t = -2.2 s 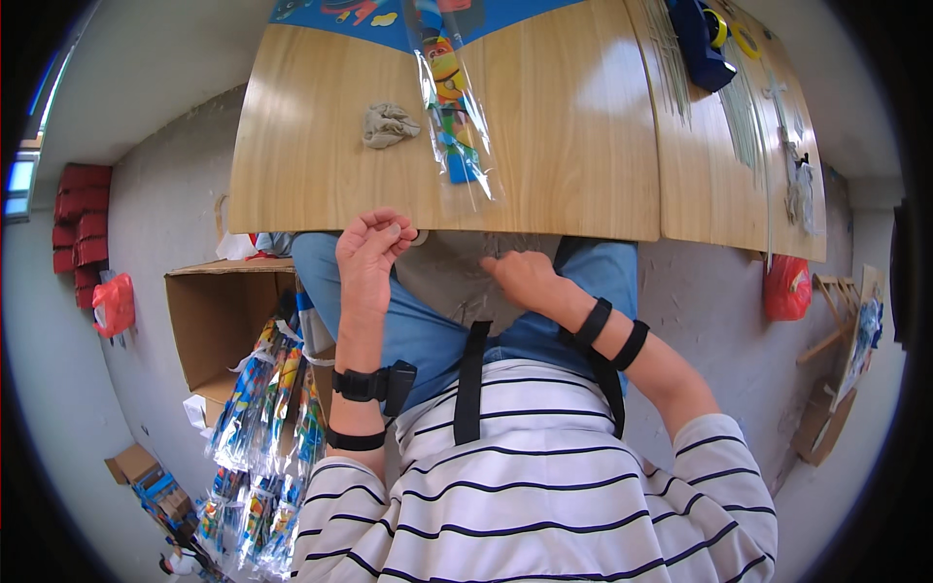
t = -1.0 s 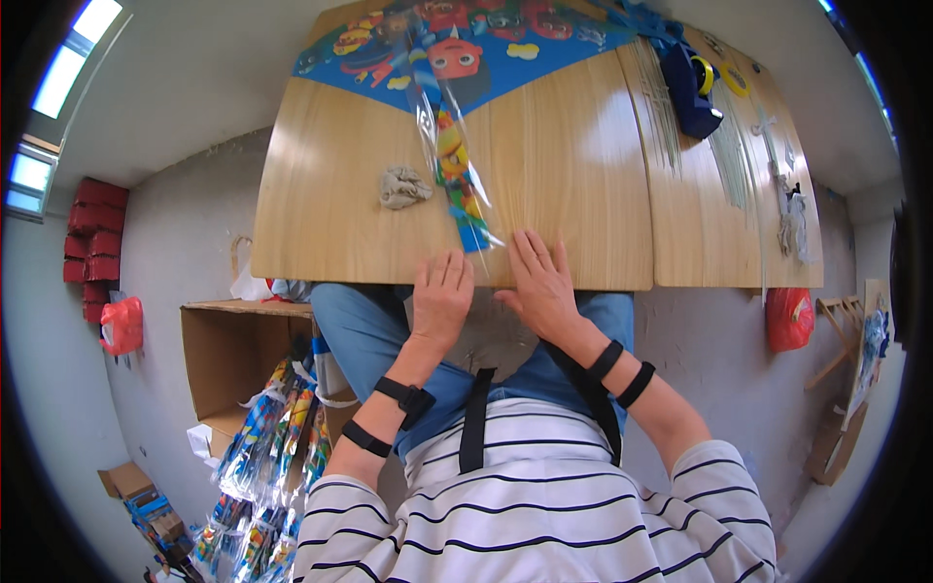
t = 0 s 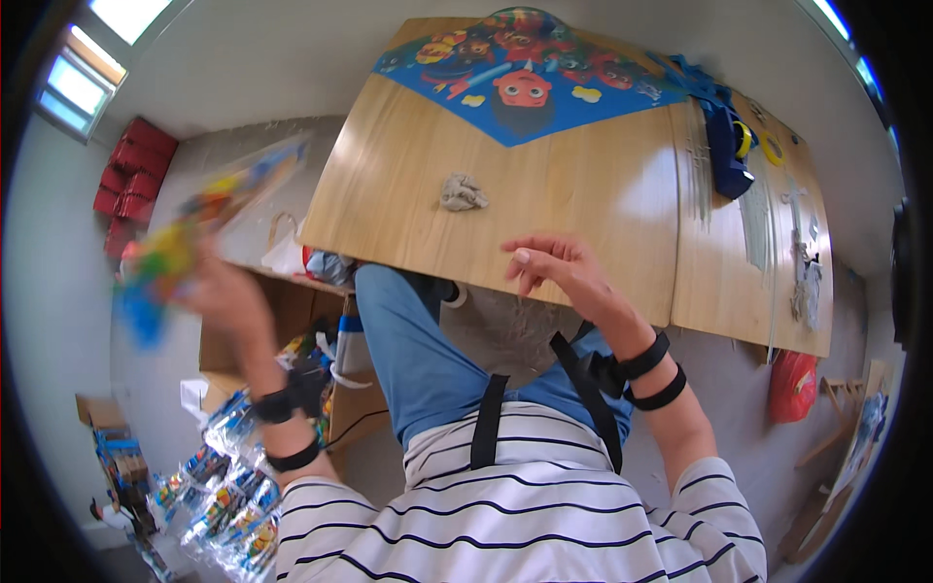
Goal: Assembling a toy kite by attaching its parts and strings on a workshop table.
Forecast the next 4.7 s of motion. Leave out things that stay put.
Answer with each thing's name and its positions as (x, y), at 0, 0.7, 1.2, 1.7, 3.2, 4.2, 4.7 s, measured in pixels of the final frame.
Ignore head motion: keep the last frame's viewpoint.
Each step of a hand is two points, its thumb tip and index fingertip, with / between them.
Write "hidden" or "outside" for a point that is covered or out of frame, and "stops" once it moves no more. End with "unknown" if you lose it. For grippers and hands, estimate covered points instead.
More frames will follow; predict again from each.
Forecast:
rolled kite in clear plastic sleeve: (201, 222) (265, 451) (262, 394) hidden hidden hidden hidden
crumpled grey cloth: (462, 192) (465, 205) (474, 244) (476, 237) (750, 260) (649, 213) (733, 249)
left hand: (214, 242)/(205, 229) (258, 452)/(263, 457) (250, 412)/(247, 417) (467, 209)/(467, 210) (526, 142)/(522, 131) (604, 186)/(604, 180) (521, 145)/(516, 136)
right hand: (520, 260)/(504, 250) (469, 212)/(462, 192) (468, 231)/(459, 228) (490, 222)/(485, 206) (720, 267)/(725, 261) (678, 213)/(679, 206) (723, 266)/(725, 263)

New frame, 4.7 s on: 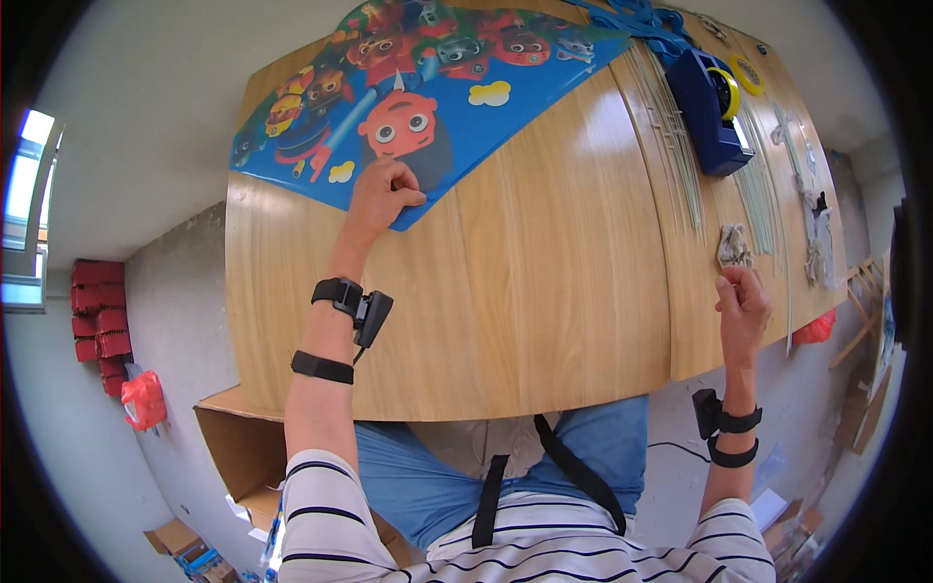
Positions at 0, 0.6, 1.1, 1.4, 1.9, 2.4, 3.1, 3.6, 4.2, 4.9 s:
blue cartoon-printed kite sheet: (401, 90) (398, 87) (385, 79) (385, 170) (377, 261) (399, 261) (439, 312) (446, 299) (471, 354) (475, 344)
left hand: (419, 203)/(408, 193) (408, 181)/(403, 184) (372, 178)/(375, 173) (374, 297)/(379, 290) (385, 315)/(364, 290) (449, 292)/(426, 222) (460, 415)/(481, 350) (456, 394)/(470, 340) (484, 443)/(491, 392) (471, 433)/(470, 379)
right hand: (723, 281)/(725, 276) (703, 281)/(705, 280) (602, 224)/(606, 198) (534, 204)/(540, 153) (519, 383)/(535, 336) (536, 360)/(542, 318) (525, 322)/(526, 274) (519, 302)/(525, 245) (535, 410)/(531, 356) (580, 356)/(594, 329)

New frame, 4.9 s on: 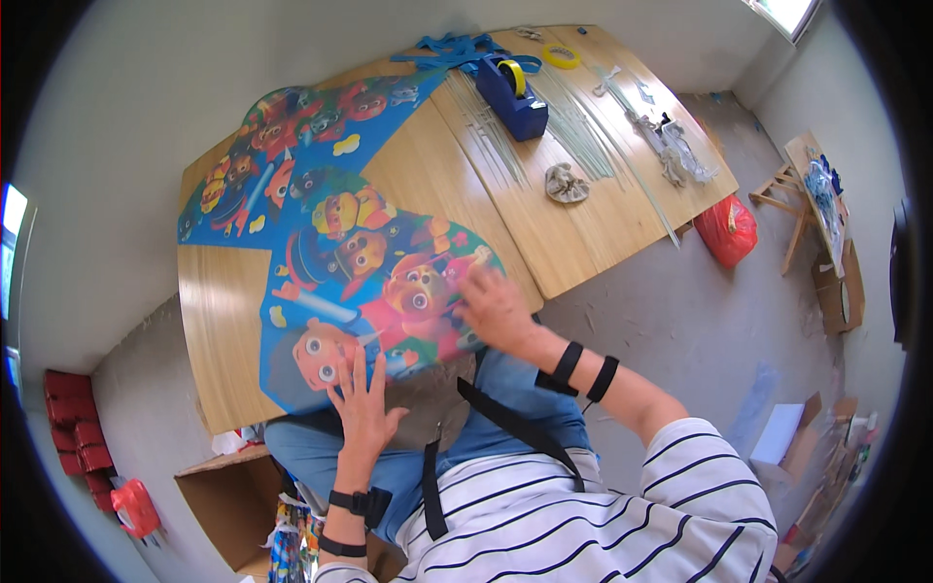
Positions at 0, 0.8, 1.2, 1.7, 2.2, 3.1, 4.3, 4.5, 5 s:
thin translucent kite rod: hidden (581, 133) (584, 130) (558, 130) (351, 344) (369, 344) (363, 337) stops
left hand: (401, 412)/(379, 356) (392, 405)/(373, 372) (391, 407)/(373, 376) (367, 401)/(344, 374) (320, 389)/(310, 377) (340, 356)/(337, 354) (321, 343)/(293, 318) stops
right hand: (462, 311)/(465, 285) (591, 168)/(587, 168) (601, 169)/(593, 169) (602, 193)/(598, 191) (438, 306)/(436, 306) (489, 245)/(500, 235) (486, 243)/(492, 226) (486, 249)/(493, 242) (493, 253)/(495, 250)

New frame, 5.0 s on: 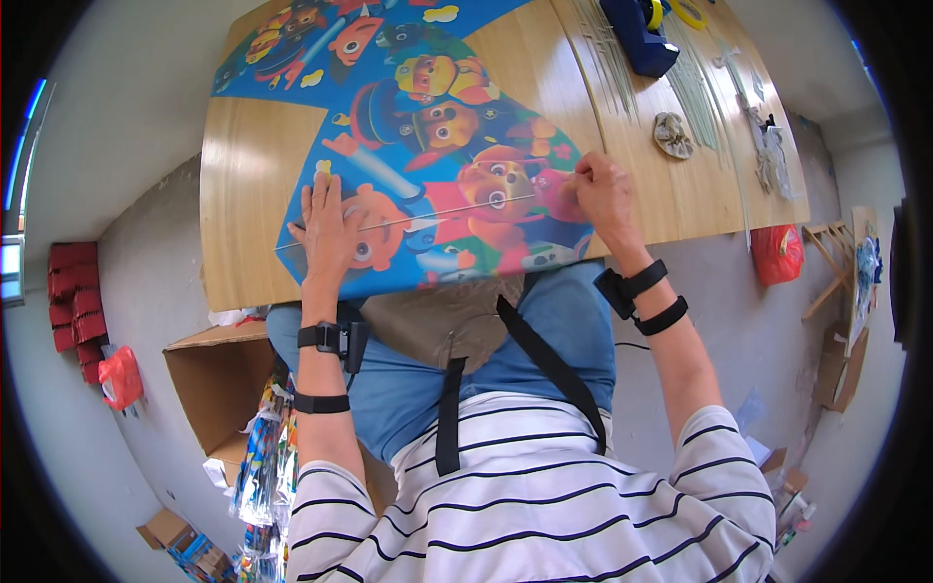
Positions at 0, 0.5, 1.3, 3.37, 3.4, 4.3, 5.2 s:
left hand: (357, 214)/(335, 181) (377, 229)/(372, 228) (378, 226)/(374, 223) (384, 226)/(385, 217) (381, 226)/(382, 217) (295, 267)/(276, 251) (292, 267)/(277, 252)
right hand: (579, 175)/(582, 173) (542, 198)/(544, 189) (546, 188)/(547, 184) stops

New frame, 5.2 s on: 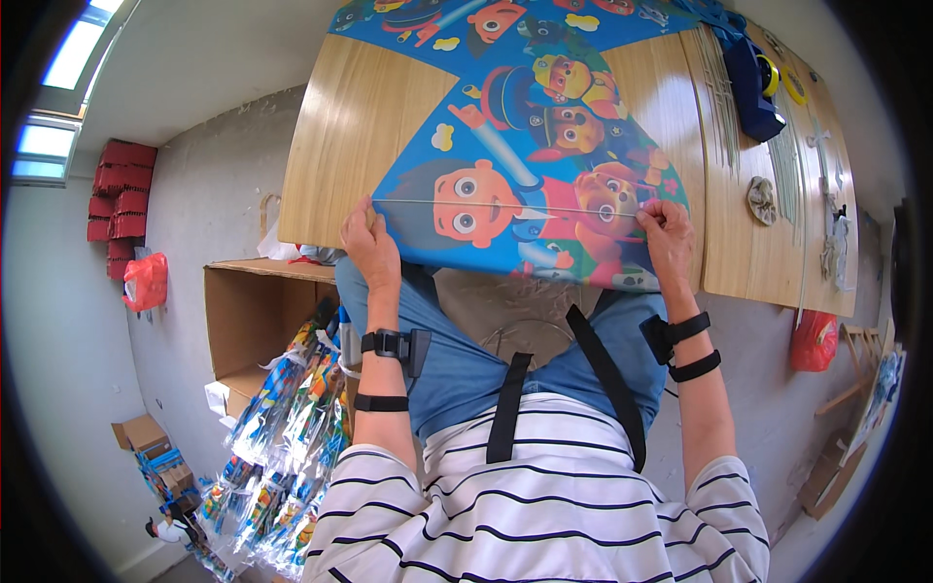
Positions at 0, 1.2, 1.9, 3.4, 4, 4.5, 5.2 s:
thin translucent kite rod: (513, 206) (515, 205) (515, 204) (513, 204) (513, 206) (512, 205) (561, 206)
left hand: (379, 218)/(369, 199) (491, 204)/(490, 200) (395, 208)/(393, 190) (365, 220)/(358, 199) (370, 221)/(362, 197) (370, 222)/(362, 198) (441, 200)/(432, 176)
right hand: (643, 217)/(649, 214) (640, 216)/(646, 217) (640, 216)/(646, 216) (644, 212)/(648, 212) (648, 213)/(652, 212) (647, 211)/(652, 212) (745, 200)/(758, 196)

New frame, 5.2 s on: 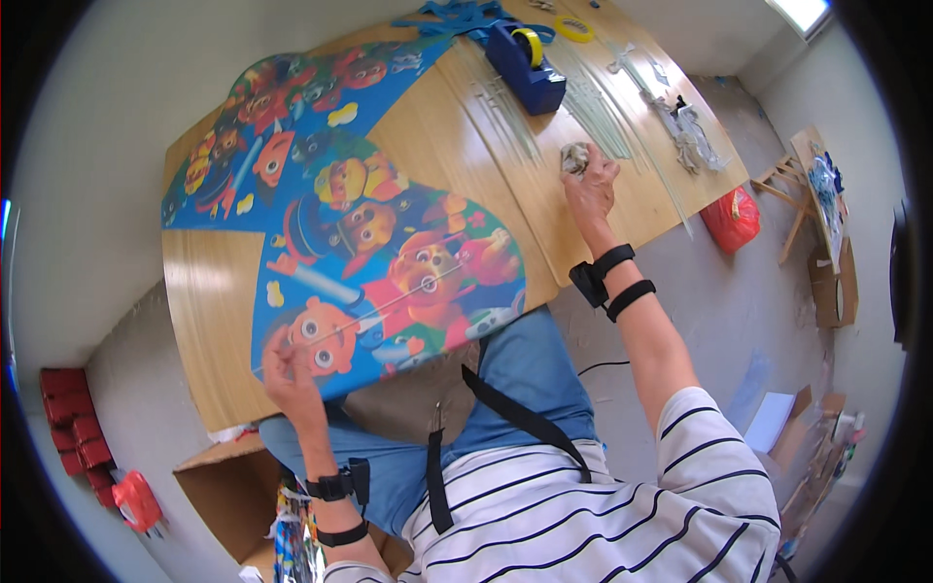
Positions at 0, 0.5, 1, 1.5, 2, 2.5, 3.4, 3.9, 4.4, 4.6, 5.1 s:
crumpled grey cloth: (576, 159) (513, 255) (534, 245) (577, 198) (577, 198) (577, 198) (577, 198) (577, 198) (567, 201) (592, 185) hidden
long thin translucent kite rod: hidden hidden hidden (622, 129) (619, 122) (619, 110) (341, 270) (371, 282) (370, 287) (373, 281) (402, 271)
left hand: (298, 348)/(282, 331) (515, 283)/(500, 240) (526, 220)/(526, 222) (503, 283)/(499, 275) (464, 313)/(461, 304) (453, 321)/(447, 312) (367, 283)/(367, 273) (368, 280)/(365, 278) (361, 283)/(359, 285) (371, 283)/(369, 284) (408, 282)/(407, 284)
right hand: (571, 173)/(582, 160) (519, 251)/(517, 261) (534, 221)/(532, 240) (630, 174)/(632, 174) (636, 166)/(635, 166) (641, 164)/(639, 162) (507, 293)/(506, 292) (516, 309)/(515, 308) (569, 195)/(571, 184) (603, 168)/(605, 161) (552, 78)/(554, 82)

